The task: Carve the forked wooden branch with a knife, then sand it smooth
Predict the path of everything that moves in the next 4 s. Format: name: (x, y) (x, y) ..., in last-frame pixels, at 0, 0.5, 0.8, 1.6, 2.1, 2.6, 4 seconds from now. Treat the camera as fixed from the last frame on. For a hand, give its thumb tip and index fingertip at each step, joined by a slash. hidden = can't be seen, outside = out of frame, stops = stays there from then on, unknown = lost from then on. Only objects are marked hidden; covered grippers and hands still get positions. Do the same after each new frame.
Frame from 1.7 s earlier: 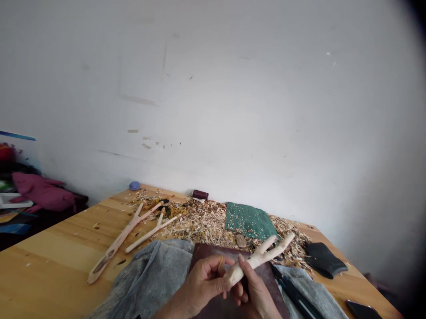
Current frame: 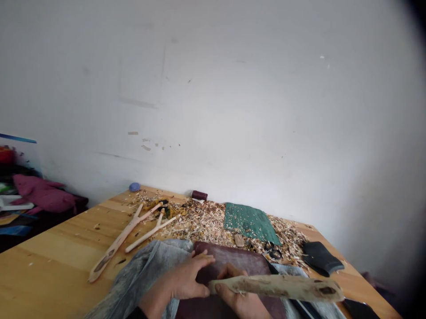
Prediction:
peeled forked wooden branch: (266, 285) (272, 275) (261, 286) hidden hidden (267, 265) (261, 266)
left hand: (205, 300)/(216, 261) outside/(218, 266) stops
right hand: (217, 284)/(219, 289) (227, 265)/(232, 273) (214, 288)/(217, 290) unknown

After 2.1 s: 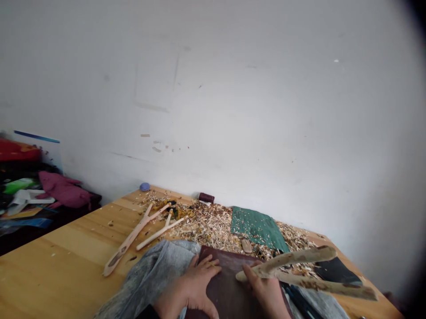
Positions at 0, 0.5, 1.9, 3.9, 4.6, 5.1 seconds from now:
peeled forked wooden branch: hidden (277, 273) (270, 274) (279, 265) (275, 263) (272, 262)

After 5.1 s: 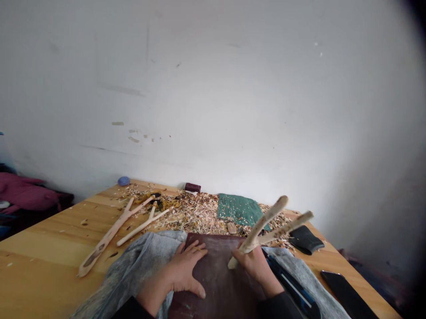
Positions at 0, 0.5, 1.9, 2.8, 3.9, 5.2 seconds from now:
peeled forked wooden branch: (253, 240) (254, 242) (254, 257) (248, 258) hidden (243, 265)
right hand: (233, 253)/(238, 256) (227, 268)/(230, 270) (226, 261)/(228, 262) (223, 279)/(221, 276) unknown

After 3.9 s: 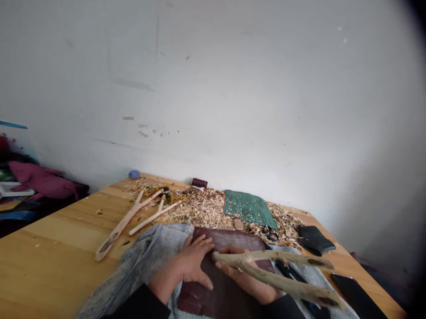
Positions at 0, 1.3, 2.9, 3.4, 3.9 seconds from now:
peeled forked wooden branch: hidden (251, 261) (272, 248) (270, 242) (255, 256)

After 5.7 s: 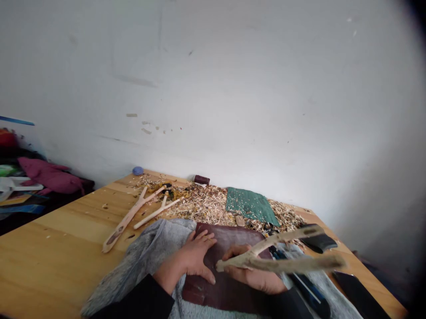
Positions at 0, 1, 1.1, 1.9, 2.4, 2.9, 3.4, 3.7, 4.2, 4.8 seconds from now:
peeled forked wooden branch: (253, 258) (261, 234) (265, 237) (264, 238) (265, 238) (249, 264) (232, 291) (226, 295) (229, 291) (241, 282)
left hand: (215, 287)/(218, 242) (236, 266)/(236, 264) (234, 260)/(234, 265) (233, 250)/(235, 253) (231, 246)/(237, 244) (214, 251)/(217, 232) (212, 282)/(214, 237) (211, 278)/(214, 237) (211, 279)/(213, 238) (211, 283)/(213, 237)
right hand: (226, 271)/(222, 268) (242, 233)/(238, 246) (247, 237)/(238, 238) (243, 231)/(238, 244) (244, 230)/(241, 245) unknown

